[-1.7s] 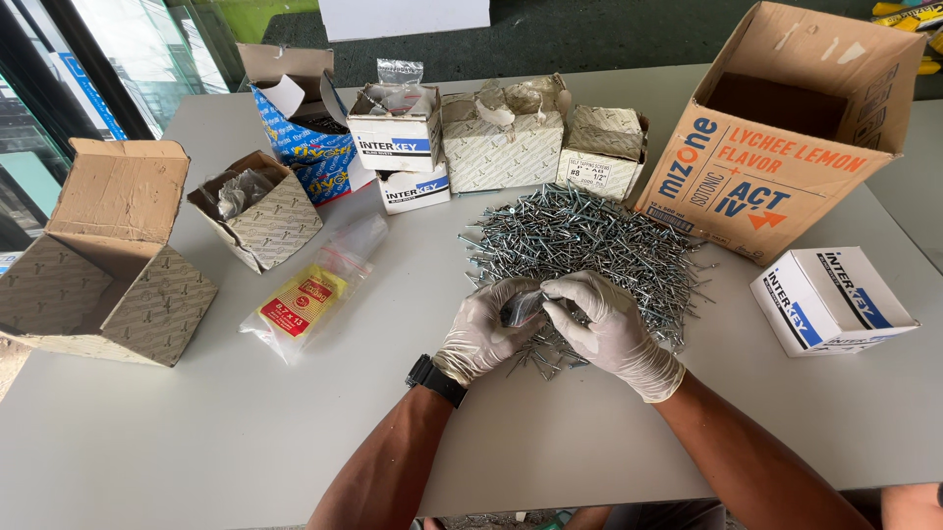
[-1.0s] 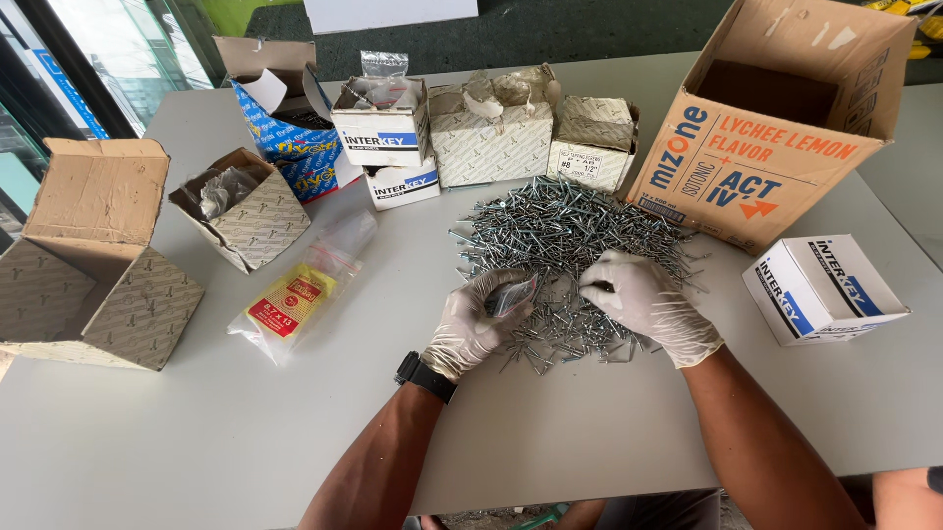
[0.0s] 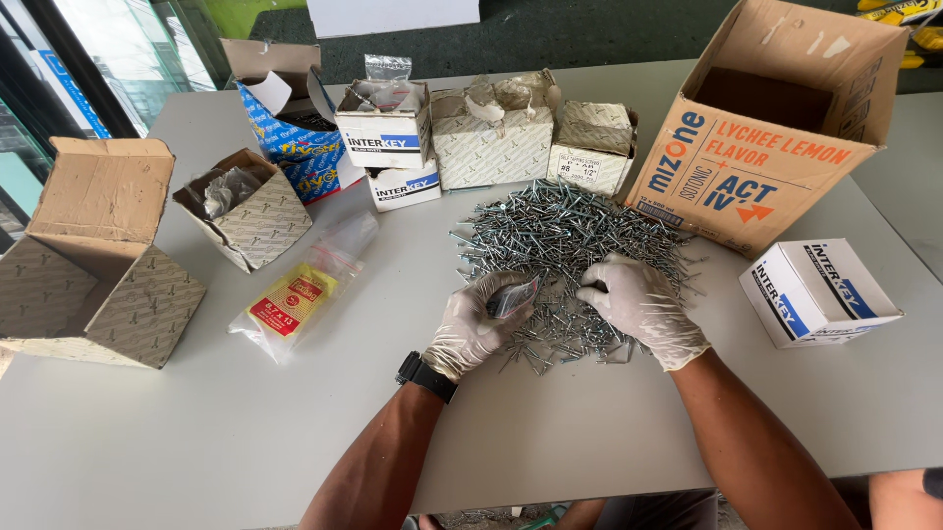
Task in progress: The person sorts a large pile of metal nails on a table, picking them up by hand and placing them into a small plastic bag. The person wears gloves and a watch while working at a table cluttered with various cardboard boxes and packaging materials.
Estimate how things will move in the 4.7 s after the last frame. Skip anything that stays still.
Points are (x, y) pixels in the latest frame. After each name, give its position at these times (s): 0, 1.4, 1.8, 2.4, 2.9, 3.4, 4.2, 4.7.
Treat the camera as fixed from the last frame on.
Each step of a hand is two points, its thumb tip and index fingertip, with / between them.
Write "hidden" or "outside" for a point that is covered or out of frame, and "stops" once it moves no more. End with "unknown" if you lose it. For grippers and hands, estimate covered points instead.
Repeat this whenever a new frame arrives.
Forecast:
right hand: (586, 291)/(583, 284) (583, 289)/(580, 284) (579, 288)/(577, 284) (588, 282)/(585, 275) (541, 297)/(533, 287) (576, 264)/(569, 253) (618, 291)/(615, 287) (562, 286)/(561, 281)

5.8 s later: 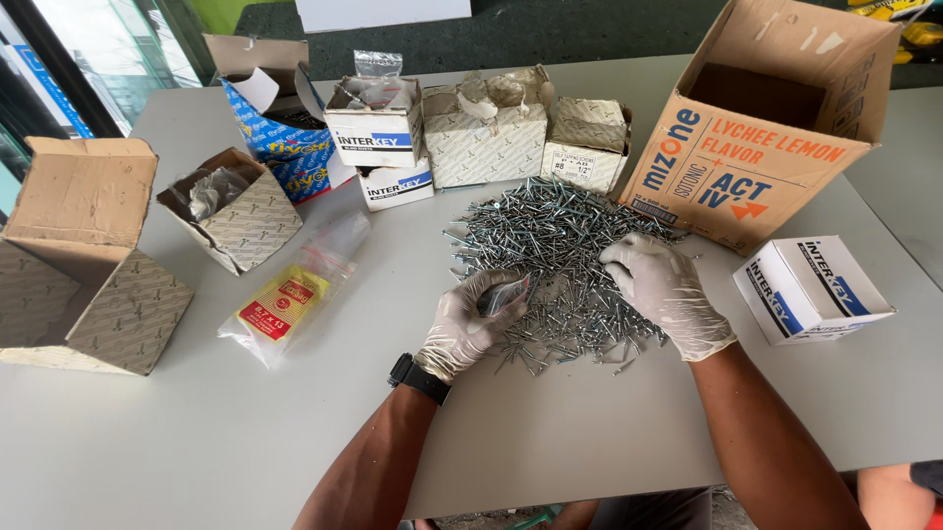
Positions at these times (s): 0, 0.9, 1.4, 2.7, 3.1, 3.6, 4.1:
right hand: (609, 268)/(604, 263) (607, 304)/(603, 302) (600, 315)/(592, 311) (608, 302)/(604, 295) (599, 306)/(594, 299) (618, 268)/(610, 268) (606, 293)/(601, 289)

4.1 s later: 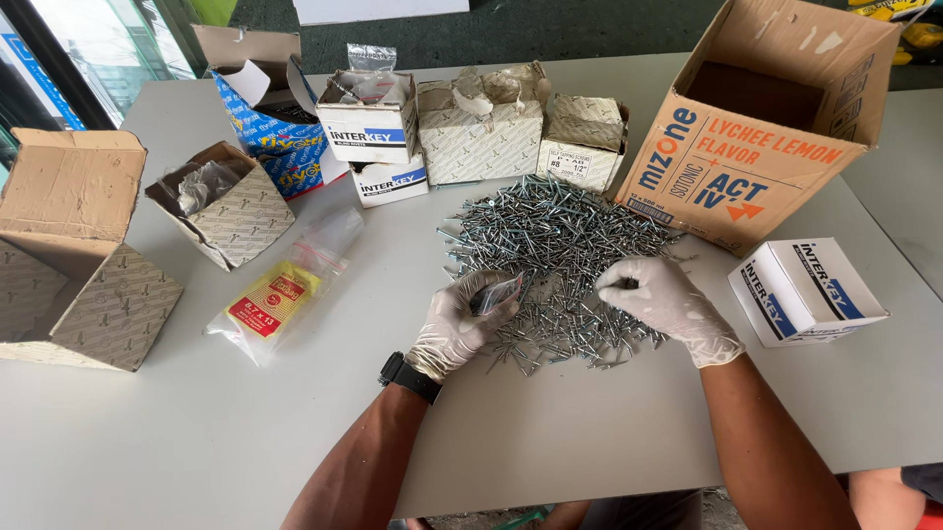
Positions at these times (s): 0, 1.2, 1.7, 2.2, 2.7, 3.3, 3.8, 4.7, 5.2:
small clear plastic bag of nails: (498, 294) (498, 297) (490, 296) (490, 294) (487, 295) (481, 285) (481, 284) (489, 290) (488, 293)
metal nail: hidden (571, 287) (506, 282) (506, 274) hidden hidden hidden hidden hidden
right hand: (600, 293)/(596, 288) (580, 293)/(573, 285) (514, 286)/(511, 276) (519, 279)/(500, 274) (505, 289)/(491, 275) (619, 308)/(614, 302) (617, 309)/(611, 303) (601, 290)/(594, 282) (507, 282)/(503, 277)

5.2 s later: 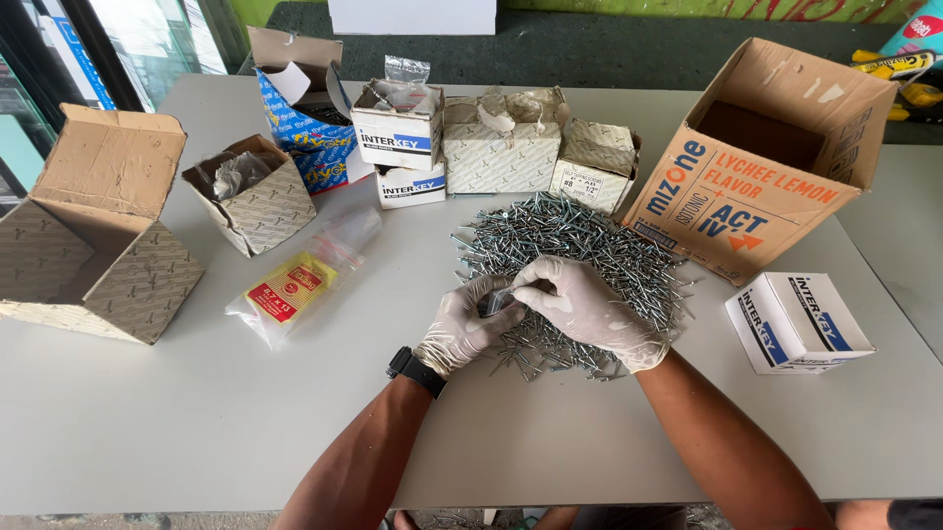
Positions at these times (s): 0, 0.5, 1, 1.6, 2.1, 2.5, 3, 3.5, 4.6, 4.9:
small clear plastic bag of nails: (498, 300) (501, 301) (489, 288) (494, 290) (488, 294) (488, 296) (492, 286) (496, 267) (446, 264) (443, 265)
left hand: (521, 314)/(515, 289) (520, 309)/(516, 292) (518, 292)/(512, 276) (524, 299)/(517, 280) (511, 304)/(508, 285) (516, 306)/(512, 285) (497, 282)/(497, 272) (475, 268)/(480, 259) (468, 285)/(444, 246) (455, 288)/(442, 251)
right hand: (518, 291)/(514, 285) (530, 285)/(528, 281) (555, 328)/(554, 322) (537, 297)/(535, 291) (497, 287)/(498, 280) (502, 300)/(501, 293) (495, 299)/(488, 280) (507, 231)/(518, 236) (445, 249)/(433, 245) (448, 253)/(441, 254)

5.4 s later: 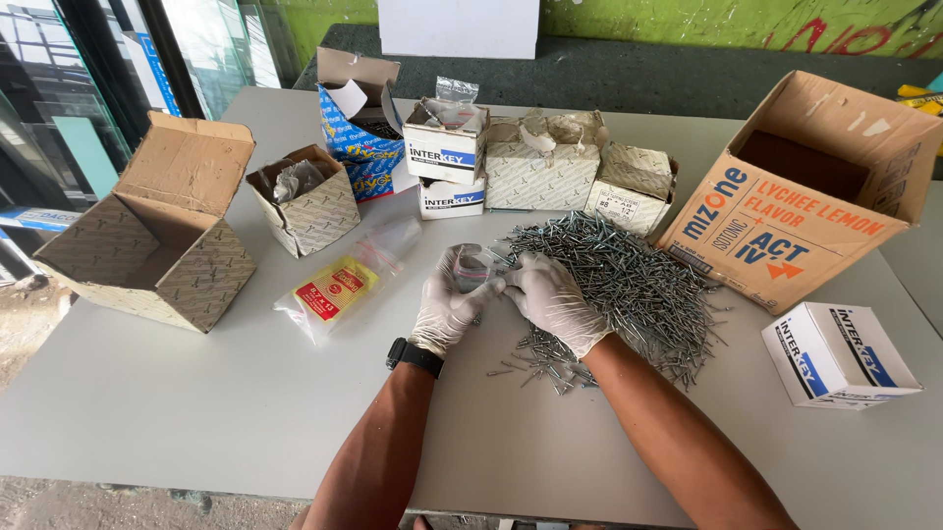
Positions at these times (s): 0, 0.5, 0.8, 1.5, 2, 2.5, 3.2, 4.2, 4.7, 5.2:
small clear plastic bag of nails: (471, 268) (466, 265) (467, 267) (477, 274) (487, 277) (497, 287) (507, 292) (512, 295) stops
left hand: (506, 283)/(483, 250) (502, 277)/(476, 249) (503, 278)/(481, 250) (507, 289)/(488, 257) (515, 292)/(497, 259) (521, 304)/(510, 274) (533, 312)/(520, 289) (533, 317)/(524, 285) stops
right hand: (504, 292)/(504, 285) (495, 259)/(494, 254) (491, 260)/(485, 259) (486, 269)/(475, 259) (593, 301)/(587, 295) (594, 310)/(588, 298) (588, 312)/(589, 310) (591, 312)/(593, 308) (574, 301)/(566, 294) (577, 291)/(579, 287)

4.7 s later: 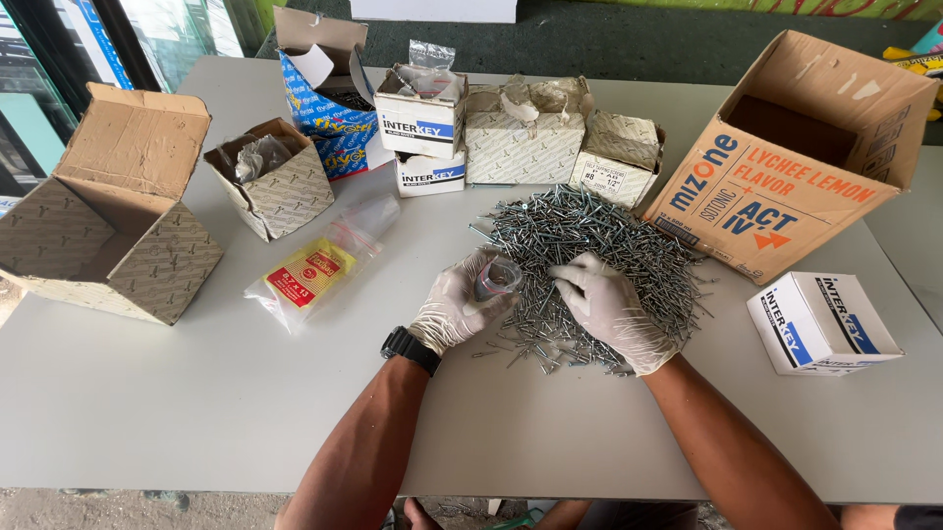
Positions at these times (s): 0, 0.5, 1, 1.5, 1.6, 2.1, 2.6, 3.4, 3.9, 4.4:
right hand: (560, 279)/(552, 272) (563, 270)/(565, 264) (505, 260)/(492, 251) (539, 272)/(534, 268) (543, 274)/(537, 269) (545, 282)/(538, 273) (548, 266)/(543, 267) (540, 250)/(533, 240) (609, 297)/(603, 289) (652, 278)/(650, 266)

